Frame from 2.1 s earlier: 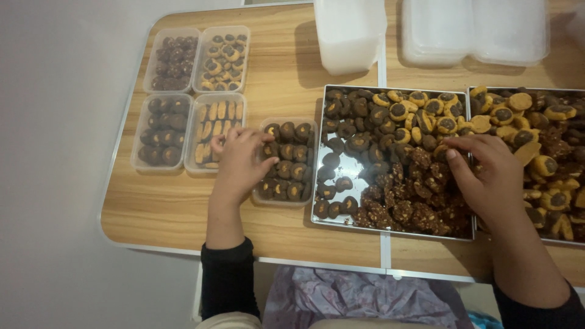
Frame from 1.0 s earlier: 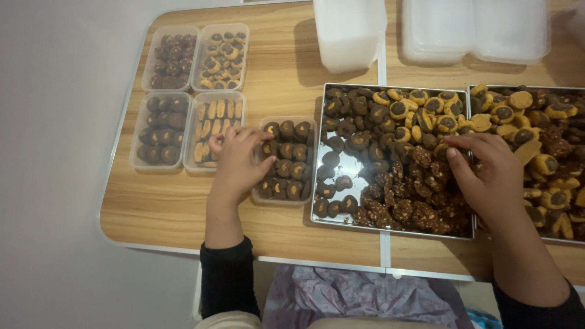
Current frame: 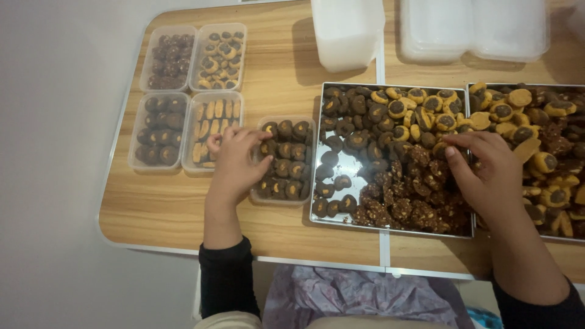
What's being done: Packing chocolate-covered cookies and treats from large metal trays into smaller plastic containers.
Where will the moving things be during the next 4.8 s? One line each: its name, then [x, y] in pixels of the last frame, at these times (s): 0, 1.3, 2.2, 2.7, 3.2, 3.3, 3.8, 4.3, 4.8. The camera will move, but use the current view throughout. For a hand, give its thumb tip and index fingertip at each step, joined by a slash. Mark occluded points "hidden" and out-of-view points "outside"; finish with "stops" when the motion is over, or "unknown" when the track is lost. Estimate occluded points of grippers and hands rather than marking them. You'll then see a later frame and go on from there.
left hand: [270, 159]/[271, 136] [269, 160]/[271, 136] [269, 157]/[271, 137] [270, 156]/[270, 137] [272, 159]/[271, 138] [272, 159]/[270, 139] [282, 156]/[281, 153] [295, 156]/[277, 153] [285, 148]/[276, 148]

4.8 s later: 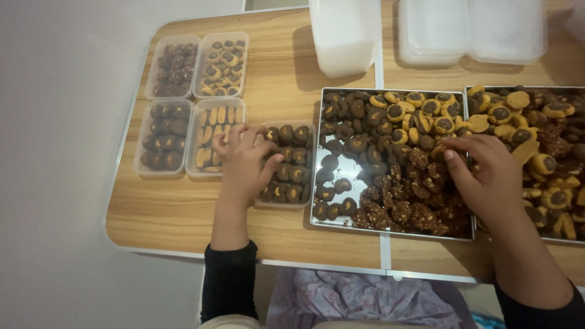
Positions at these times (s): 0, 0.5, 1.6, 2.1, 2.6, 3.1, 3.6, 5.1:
round chocolate cookie with nut topping: [342, 185] [342, 185] [342, 185] [342, 185] [342, 185] [342, 185] [342, 185] [271, 148]
left hand: [285, 152]/[276, 153] [257, 142]/[264, 147] [269, 147]/[270, 152] [270, 146]/[270, 154] [263, 151]/[266, 148] [267, 166]/[264, 146] [267, 167]/[264, 148] [286, 147]/[281, 141]

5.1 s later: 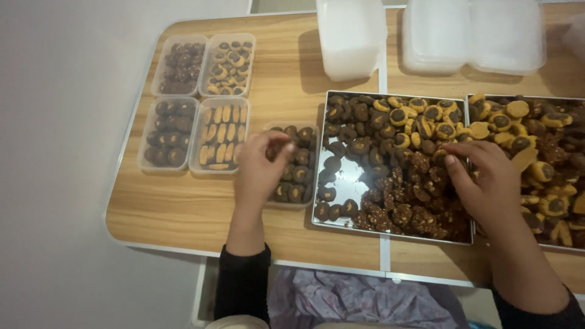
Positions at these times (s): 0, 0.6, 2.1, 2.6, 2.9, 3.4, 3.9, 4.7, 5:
left hand: [292, 146]/[286, 140] [287, 148]/[284, 149] [297, 142]/[294, 143] [327, 180]/[332, 174] [331, 196]/[334, 192] [332, 201]/[332, 193] [340, 196]/[345, 191] [333, 195]/[340, 189] [333, 193]/[347, 187]

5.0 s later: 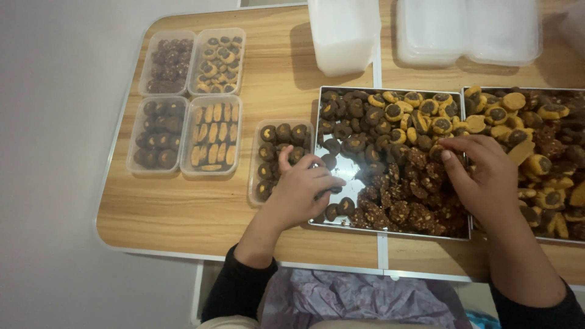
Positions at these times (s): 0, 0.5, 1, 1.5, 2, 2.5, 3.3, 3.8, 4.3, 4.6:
round chocolate cookie with nut topping: [332, 188] [278, 150] [282, 153] stops
left hand: [327, 192]/[342, 186] [291, 152]/[284, 142] [296, 151]/[291, 153] [298, 151]/[293, 152] [292, 164]/[289, 142] [299, 165]/[296, 144] [283, 163]/[290, 142] [291, 165]/[292, 137] [299, 162]/[294, 144] [268, 142]/[272, 129]

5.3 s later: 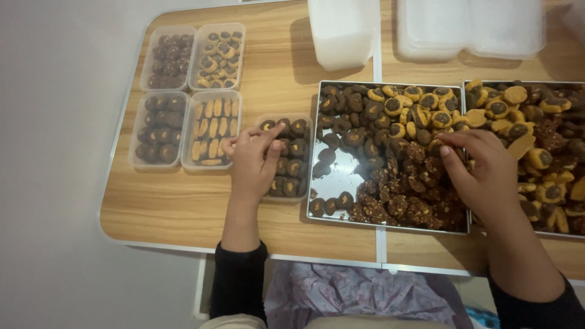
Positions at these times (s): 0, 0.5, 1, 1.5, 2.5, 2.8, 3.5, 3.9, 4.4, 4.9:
left hand: [282, 139]/[283, 122] [281, 138]/[284, 130] [281, 139]/[284, 129] [320, 172]/[321, 157] [349, 201]/[353, 190] [354, 207]/[355, 193] [367, 159]/[371, 130] [393, 163]/[405, 132] [395, 181]/[403, 145] [399, 183]/[409, 147]
right hand: [446, 153]/[444, 138] [445, 154]/[444, 138] [446, 154]/[444, 138] [447, 153]/[444, 138] [447, 154]/[445, 139] [446, 153]/[445, 138] [438, 158]/[438, 137] [425, 177]/[414, 159] [552, 140]/outside outside

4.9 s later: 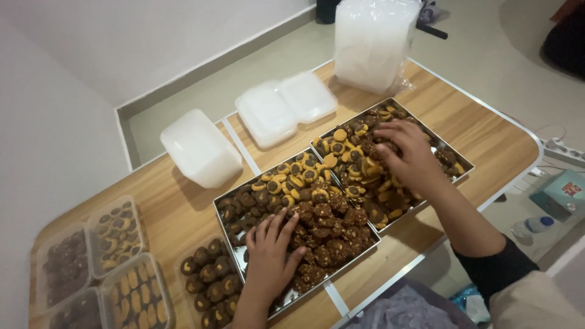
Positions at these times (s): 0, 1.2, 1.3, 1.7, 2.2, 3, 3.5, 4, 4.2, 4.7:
left hand: [306, 246]/[296, 215] [272, 241]/[267, 221] [273, 239]/[267, 219] [302, 251]/[295, 219] [299, 249]/[290, 222] [299, 250]/[292, 223] [300, 249]/[294, 228] stops
right hand: [379, 146]/[374, 134] [335, 222]/[324, 208] [335, 221]/[327, 209] [373, 181]/[370, 159] [393, 178]/[389, 156] [414, 156]/[411, 146] [387, 138]/[378, 119] [379, 134]/[370, 126] [382, 131]/[371, 127] [380, 141]/[371, 137]

